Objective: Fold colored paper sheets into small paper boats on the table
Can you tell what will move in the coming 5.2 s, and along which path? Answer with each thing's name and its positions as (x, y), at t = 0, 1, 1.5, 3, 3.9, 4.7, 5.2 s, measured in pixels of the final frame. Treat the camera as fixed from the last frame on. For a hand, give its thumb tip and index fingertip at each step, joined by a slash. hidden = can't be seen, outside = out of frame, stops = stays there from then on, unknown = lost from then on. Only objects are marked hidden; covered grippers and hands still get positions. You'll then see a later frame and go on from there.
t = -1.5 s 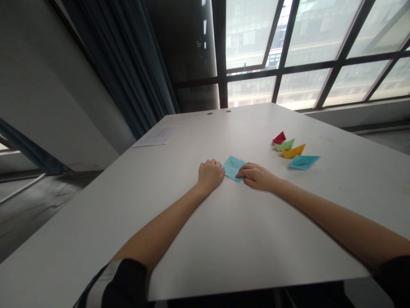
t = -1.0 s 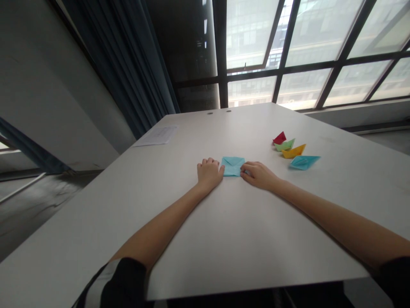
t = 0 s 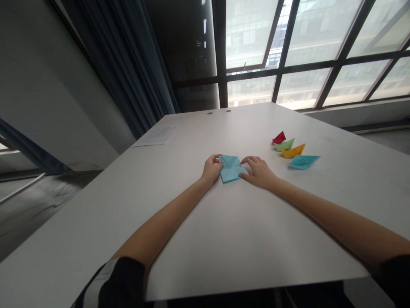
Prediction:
light blue origami paper: (231, 169) (238, 153) (233, 168) (232, 168) (230, 168) (233, 173) (233, 172)
left hand: (224, 163)/(223, 156) (218, 160)/(217, 155) (226, 169)/(225, 164) (233, 174)/(228, 169) (221, 169)/(223, 164) (220, 171)/(228, 169) (225, 174)/(230, 172)
right hand: (240, 174)/(241, 166) (249, 162)/(245, 162) (240, 177)/(239, 176) (237, 175)/(236, 169) (238, 175)/(237, 169) (239, 175)/(237, 169) (245, 177)/(235, 180)

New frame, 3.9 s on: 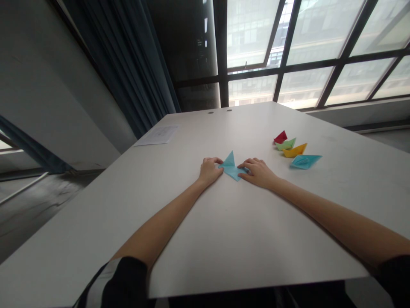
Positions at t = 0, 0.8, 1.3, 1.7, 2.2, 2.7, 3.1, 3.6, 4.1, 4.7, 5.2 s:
left hand: (222, 168)/(224, 164) (221, 170)/(229, 169) (226, 173)/(231, 172) (228, 165)/(226, 168) (228, 168)/(228, 167) (232, 169)/(234, 162) (232, 166)/(234, 161) (237, 163)/(234, 159) (236, 164)/(231, 160) stops
right hand: (239, 175)/(238, 169) (239, 175)/(238, 168) (245, 177)/(236, 179) (241, 180)/(236, 180) (240, 180)/(239, 181) (241, 176)/(239, 177) (244, 171)/(237, 171) (241, 167)/(237, 167) (239, 171)/(238, 164) (239, 175)/(233, 169) (240, 168)/(237, 164)

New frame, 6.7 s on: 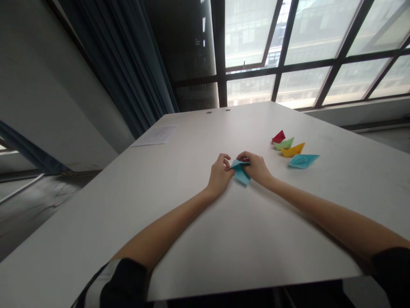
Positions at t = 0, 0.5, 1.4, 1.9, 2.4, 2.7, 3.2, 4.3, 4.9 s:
left hand: (230, 172)/(231, 161) (231, 169)/(231, 163) (226, 166)/(227, 158) (229, 172)/(232, 164) (229, 174)/(231, 165) (231, 175)/(234, 172) (235, 186)/(237, 173) (229, 171)/(234, 170) (227, 175)/(233, 166)
right hand: (245, 166)/(237, 161) (240, 166)/(237, 159) (242, 163)/(243, 160) (243, 168)/(240, 167) (242, 173)/(239, 171) (242, 172)/(236, 171) (243, 178)/(237, 171) (242, 170)/(238, 166) (245, 171)/(236, 171)

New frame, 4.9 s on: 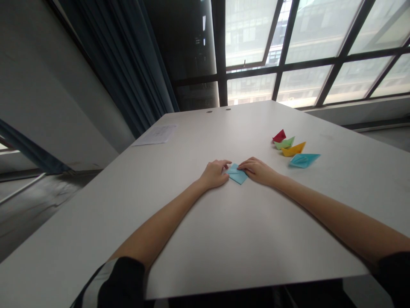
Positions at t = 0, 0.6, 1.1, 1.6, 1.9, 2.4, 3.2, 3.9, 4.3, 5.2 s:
light blue origami paper: (236, 174) (238, 171) (237, 164) (236, 169) (237, 170) (236, 172) (235, 171) (235, 161) (234, 166) (234, 171)
left hand: (227, 175)/(233, 165) (231, 169)/(232, 169) (229, 165)/(231, 163) (227, 171)/(232, 168) (227, 171)/(232, 168) (229, 173)/(234, 173) (237, 174)/(223, 171) (234, 167)/(232, 167) (235, 164)/(229, 167) (226, 170)/(234, 170)
right hand: (245, 170)/(236, 170) (244, 168)/(237, 170) (244, 164)/(242, 164) (245, 168)/(242, 165) (247, 171)/(240, 167) (244, 172)/(242, 173) (241, 171)/(241, 168) (240, 167)/(242, 166) (235, 172)/(236, 169) (244, 169)/(238, 169)

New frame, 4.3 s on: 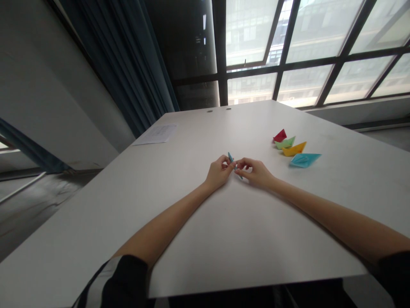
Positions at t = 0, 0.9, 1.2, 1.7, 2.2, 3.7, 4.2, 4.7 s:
left hand: (236, 163)/(230, 166) (227, 169)/(235, 169) (231, 170)/(233, 172) (230, 170)/(229, 168) (232, 170)/(232, 169) (235, 163)/(235, 164) stops
right hand: (236, 172)/(237, 169) (245, 169)/(239, 168) (241, 171)/(238, 172) (239, 171)/(238, 166) (240, 171)/(237, 167) (240, 162)/(240, 163) stops

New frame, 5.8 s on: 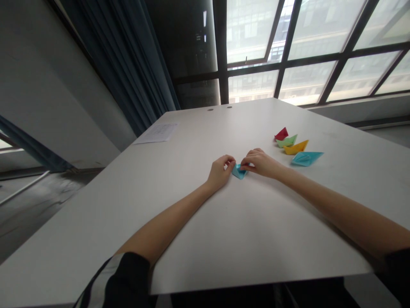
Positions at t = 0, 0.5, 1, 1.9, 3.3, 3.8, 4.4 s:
light blue origami paper: (239, 171) (238, 162) (239, 156) (242, 165) (233, 155) (238, 166) (240, 168)
left hand: (234, 162)/(235, 164) (227, 155)/(227, 155) (238, 160)/(236, 155) (244, 165)/(235, 160) (232, 156)/(225, 151) (227, 165)/(231, 165) (238, 172)/(238, 166)
right hand: (241, 168)/(242, 169) (242, 163)/(244, 164) (242, 155)/(242, 157) (239, 157)/(240, 157) (243, 161)/(239, 156) (249, 163)/(242, 163) (243, 171)/(240, 166)

